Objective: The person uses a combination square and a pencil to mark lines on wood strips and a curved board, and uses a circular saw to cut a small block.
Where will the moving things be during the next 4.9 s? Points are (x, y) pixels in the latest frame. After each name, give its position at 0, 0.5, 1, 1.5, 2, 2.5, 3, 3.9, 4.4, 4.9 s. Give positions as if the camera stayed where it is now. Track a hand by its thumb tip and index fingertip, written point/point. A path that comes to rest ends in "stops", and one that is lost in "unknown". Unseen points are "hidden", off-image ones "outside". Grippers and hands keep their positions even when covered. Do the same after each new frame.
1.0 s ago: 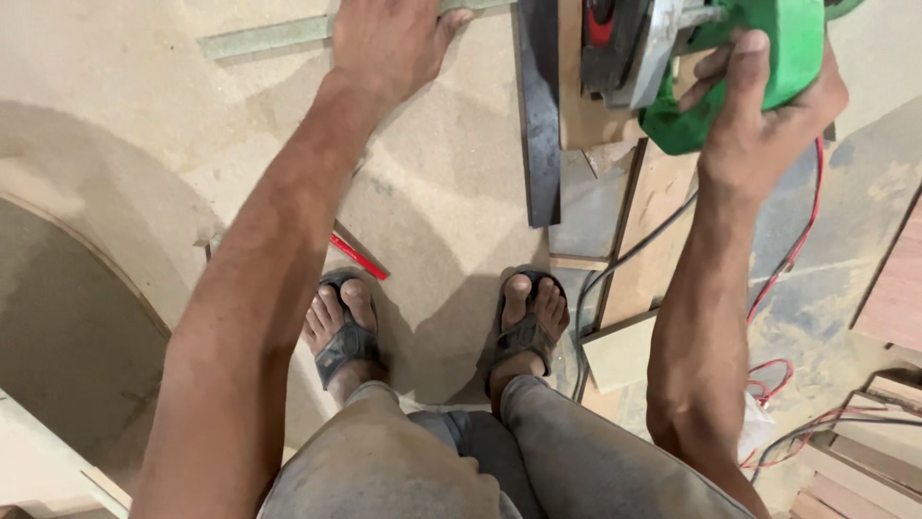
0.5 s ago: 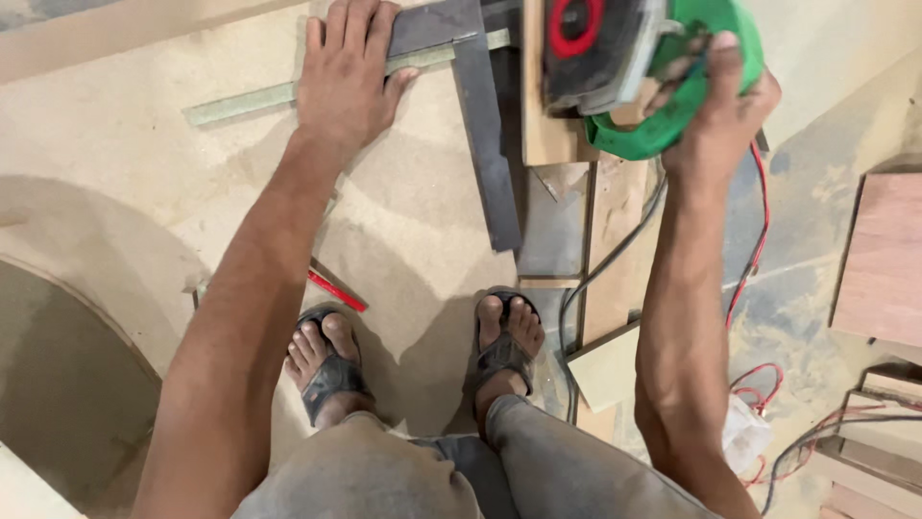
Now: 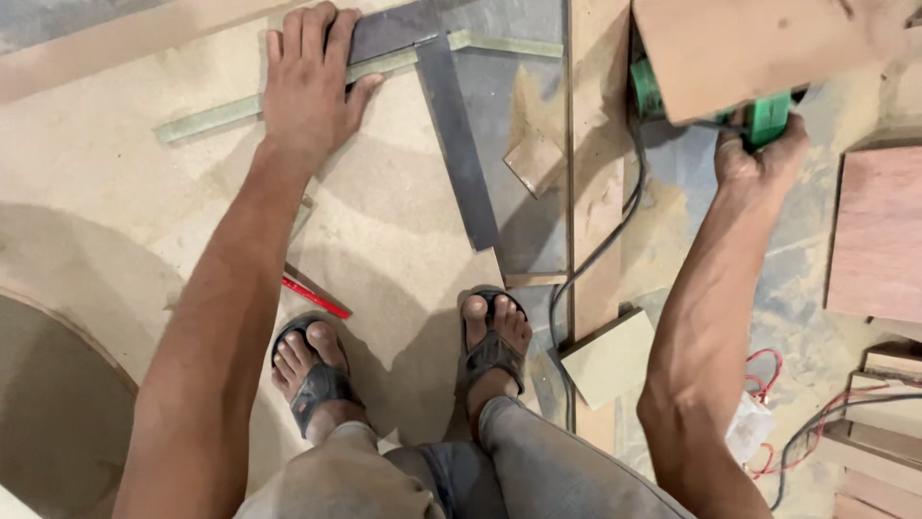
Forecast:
green circular saw with plywood base: (735, 69) (754, 58) stops
dark metal try square: (447, 101) (447, 101) (411, 114) (493, 125) (432, 200) stops
red pencil: (314, 297) (314, 297) (418, 148) (501, 205) (475, 148) outside outside outside outside outside
short greenish wood strip: (300, 219) (300, 219) (300, 219) (258, 177) (399, 28) (384, 22) outside (410, 7) stops
left hand: (381, 79)/(348, 14) (309, 90)/(284, 40) (280, 139)/(254, 102) (254, 224)/(232, 198) (378, 52)/(368, 10) (323, 54)/(295, 13) (334, 15)/outside (344, 43)/(324, 16) stops
right hand: (791, 103)/(782, 87) (545, 212)/(541, 193) (440, 158)/(482, 130) (495, 187)/(520, 193) (486, 149)/(502, 133) outside outside outside outside outside

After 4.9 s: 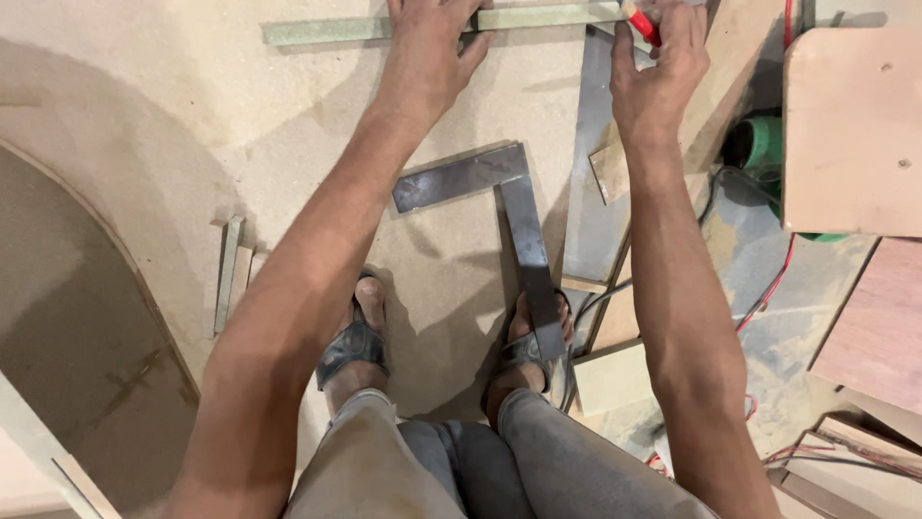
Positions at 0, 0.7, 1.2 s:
red pencil: (643, 24) (559, 144) (454, 130)
short greenish wood strip: (552, 16) (570, 36) (547, 53)
left hand: (490, 38)/(485, 4) (498, 51)/(501, 15) (481, 65)/(486, 33)
right hand: (621, 25)/(643, 20) (537, 131)/(543, 104) (441, 124)/(449, 77)

